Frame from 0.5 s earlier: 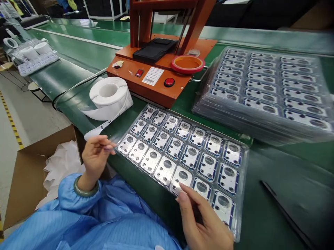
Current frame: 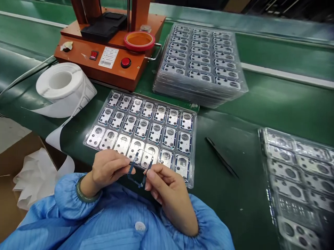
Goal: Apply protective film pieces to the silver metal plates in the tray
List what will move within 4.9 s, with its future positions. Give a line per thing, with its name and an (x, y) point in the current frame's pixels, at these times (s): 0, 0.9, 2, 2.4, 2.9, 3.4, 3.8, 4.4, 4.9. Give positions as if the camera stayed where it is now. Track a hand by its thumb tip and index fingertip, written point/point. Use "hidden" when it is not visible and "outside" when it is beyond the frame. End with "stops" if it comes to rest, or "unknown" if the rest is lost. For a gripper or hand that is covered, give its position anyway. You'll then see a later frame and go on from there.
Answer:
thin dark blue film frame: (139, 175) (148, 162) (151, 158) stops
left hand: (129, 166)/(130, 162) (136, 165)/(135, 168) (144, 160)/(142, 163) stops
right hand: (147, 169)/(145, 177) (154, 170)/(154, 177) (154, 160)/(155, 168) (154, 160)/(155, 167) (154, 160)/(154, 167) (154, 161)/(155, 167) (155, 163)/(155, 166) stops

